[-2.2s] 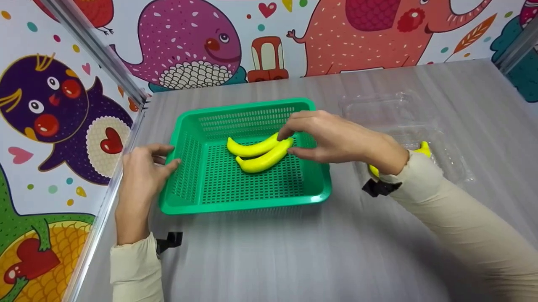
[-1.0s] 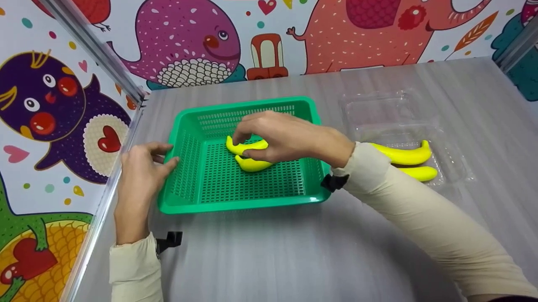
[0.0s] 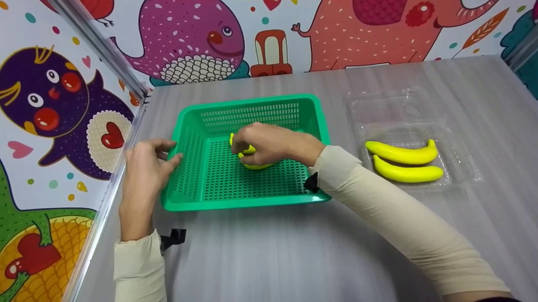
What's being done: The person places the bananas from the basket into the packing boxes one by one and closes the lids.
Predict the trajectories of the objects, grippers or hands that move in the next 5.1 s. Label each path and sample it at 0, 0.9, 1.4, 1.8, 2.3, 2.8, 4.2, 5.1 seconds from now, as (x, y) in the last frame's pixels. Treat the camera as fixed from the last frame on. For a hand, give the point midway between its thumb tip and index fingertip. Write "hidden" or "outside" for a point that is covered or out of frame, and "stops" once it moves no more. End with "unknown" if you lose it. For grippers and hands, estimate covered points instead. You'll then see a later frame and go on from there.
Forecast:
yellow banana: (259, 166) (253, 163) (257, 165) (258, 164) (258, 165) (258, 166) (270, 159) (296, 150)
right hand: (236, 162) (250, 164) (261, 170) (264, 173) (259, 174) (258, 173) (263, 165) (288, 159)

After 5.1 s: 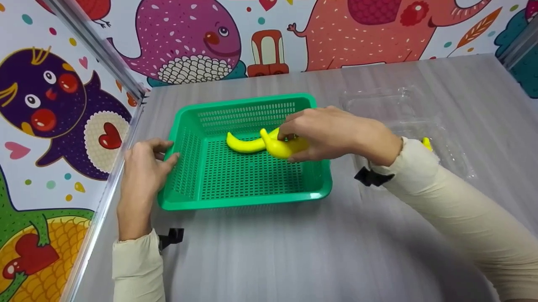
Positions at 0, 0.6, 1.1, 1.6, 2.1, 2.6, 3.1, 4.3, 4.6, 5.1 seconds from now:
yellow banana: (288, 148) (313, 143) (334, 144) (356, 143) (385, 145) (396, 146) (399, 147) (395, 144) (400, 142) (400, 142)
right hand: (284, 158) (307, 154) (329, 153) (348, 152) (370, 151) (382, 152) (388, 154) (386, 149) (382, 146) (361, 137)

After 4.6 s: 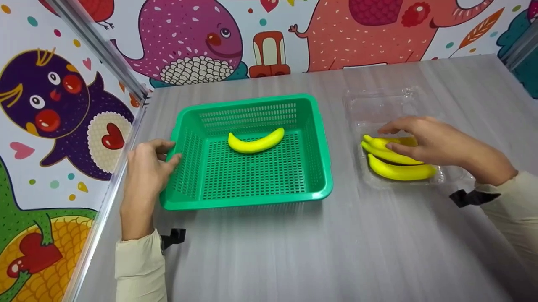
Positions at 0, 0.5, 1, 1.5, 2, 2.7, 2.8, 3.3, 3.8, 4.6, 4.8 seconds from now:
right hand: (383, 147) (362, 138) (341, 133) (308, 136) (283, 138) (262, 141) (260, 140) (246, 139) (236, 140) (232, 153) (232, 154)

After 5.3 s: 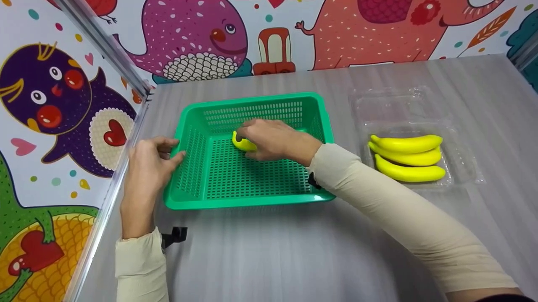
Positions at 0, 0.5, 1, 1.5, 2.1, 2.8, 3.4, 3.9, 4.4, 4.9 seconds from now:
yellow banana: (249, 145) (251, 149) (256, 153) (256, 156) (254, 161) (252, 151) (260, 146) (274, 136) (297, 127) (328, 125)
right hand: (242, 152) (250, 158) (260, 158) (259, 158) (254, 162) (251, 156) (259, 151) (271, 144) (293, 137) (324, 135)

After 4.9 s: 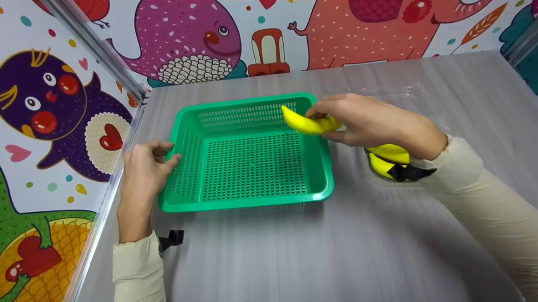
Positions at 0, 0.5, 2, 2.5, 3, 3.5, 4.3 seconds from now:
yellow banana: (313, 126) (333, 129) (395, 163) (399, 168) (399, 167) (400, 165) (406, 163)
left hand: (176, 155) (176, 155) (176, 155) (175, 155) (176, 155) (175, 155) (234, 143)
right hand: (317, 135) (335, 138) (393, 174) (399, 178) (401, 176) (402, 174) (414, 163)

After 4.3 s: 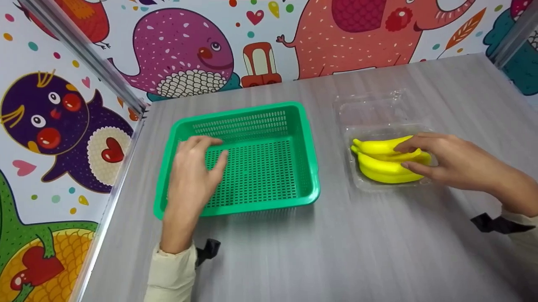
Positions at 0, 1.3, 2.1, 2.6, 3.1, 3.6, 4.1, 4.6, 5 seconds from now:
left hand: (224, 152) (326, 143) (366, 127) (361, 109) (348, 116) (340, 119) (337, 120) (338, 118) (341, 114)
right hand: (400, 165) (420, 120) (426, 117) (424, 117) (422, 115) (423, 116) (421, 114) (424, 110) (427, 106)

